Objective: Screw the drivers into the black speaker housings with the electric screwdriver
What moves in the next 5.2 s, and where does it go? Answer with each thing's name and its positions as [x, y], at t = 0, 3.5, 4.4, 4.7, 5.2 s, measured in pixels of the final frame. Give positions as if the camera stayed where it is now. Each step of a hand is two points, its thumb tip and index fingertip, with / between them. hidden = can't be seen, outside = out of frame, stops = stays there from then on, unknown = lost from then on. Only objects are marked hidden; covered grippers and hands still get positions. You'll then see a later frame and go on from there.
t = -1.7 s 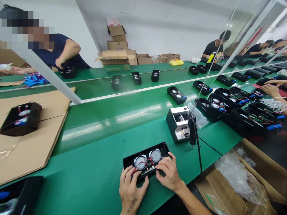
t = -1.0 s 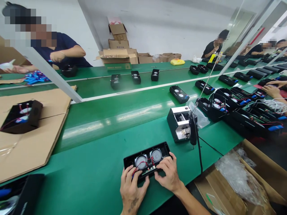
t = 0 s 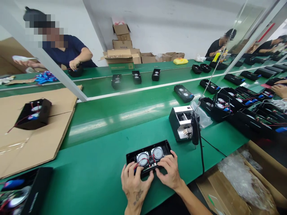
black speaker housing: [149, 159] [134, 109] stops
black speaker housing: [25, 192] [148, 169] [147, 165] [150, 163] [150, 162]
right hand: [159, 166]/[158, 166] [170, 154]/[161, 144] [156, 165]/[150, 168] [153, 170]/[150, 173] [155, 172]/[150, 174]

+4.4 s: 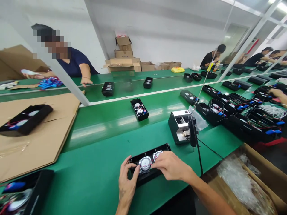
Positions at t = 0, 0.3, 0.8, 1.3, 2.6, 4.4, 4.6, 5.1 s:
black speaker housing: [150, 164] [152, 162] [152, 162] [154, 157] [152, 155] [153, 161] [156, 158] [159, 158]
black electric screwdriver: [192, 132] [192, 132] [192, 132] [192, 132] [192, 132] hidden [216, 125] [204, 137]
left hand: [137, 167]/[135, 169] [146, 178]/[146, 173] [141, 176]/[149, 169] [146, 172]/[147, 169] [147, 166]/[139, 164] [147, 172]/[147, 172] [149, 169]/[150, 169] [154, 169]/[153, 170]
right hand: [158, 166]/[151, 169] [154, 172]/[151, 174] [156, 174]/[151, 176] [153, 170]/[146, 166] [148, 164]/[144, 159] unknown

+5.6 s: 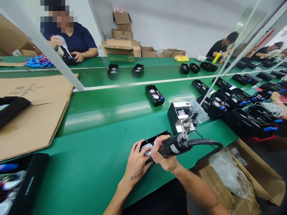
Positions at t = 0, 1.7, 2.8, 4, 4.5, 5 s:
black electric screwdriver: [173, 146] [206, 146] [199, 135] stops
left hand: [152, 159]/[153, 155] [149, 159]/[148, 159] [158, 145]/[159, 149] [159, 145]/[160, 150] [159, 144]/[157, 148] [157, 145]/[156, 148]
right hand: [151, 154]/[157, 142] [191, 139]/[192, 134] [189, 133]/[190, 130] stops

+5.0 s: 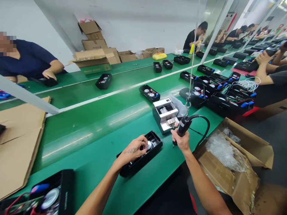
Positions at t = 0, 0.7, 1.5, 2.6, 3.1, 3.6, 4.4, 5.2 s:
black electric screwdriver: [182, 128] [183, 129] hidden [171, 140] [178, 140] [186, 140] [175, 120] [175, 120]
left hand: [145, 150]/[145, 153] [149, 165]/[147, 157] [147, 161]/[149, 157] [148, 161]/[150, 157] [147, 160]/[148, 157] [143, 166]/[142, 160] [137, 169]/[134, 167] [137, 168]/[132, 167]

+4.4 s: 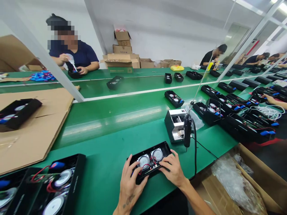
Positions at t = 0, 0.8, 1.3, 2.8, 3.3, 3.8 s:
left hand: [143, 171]/[142, 169] [144, 170]/[140, 167] [144, 171]/[143, 167] [139, 167]/[135, 160] [140, 167]/[134, 159] [140, 167]/[135, 162]
right hand: [159, 165]/[158, 165] [158, 167]/[157, 169] [158, 168]/[158, 171] [158, 156]/[156, 161] [155, 157]/[157, 159] [160, 157]/[157, 157]

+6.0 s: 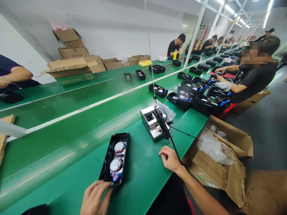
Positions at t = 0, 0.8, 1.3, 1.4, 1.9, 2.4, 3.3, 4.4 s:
black speaker housing: [35, 211] [35, 211] outside outside [128, 178] [127, 178] [116, 188] [129, 181]
right hand: [161, 154]/[158, 155] [165, 171]/[169, 174] [149, 192]/[140, 178] [136, 212]/[129, 180] [161, 165]/[142, 152] [129, 200]/[126, 197] [134, 180]/[131, 187] [141, 189]/[137, 192]

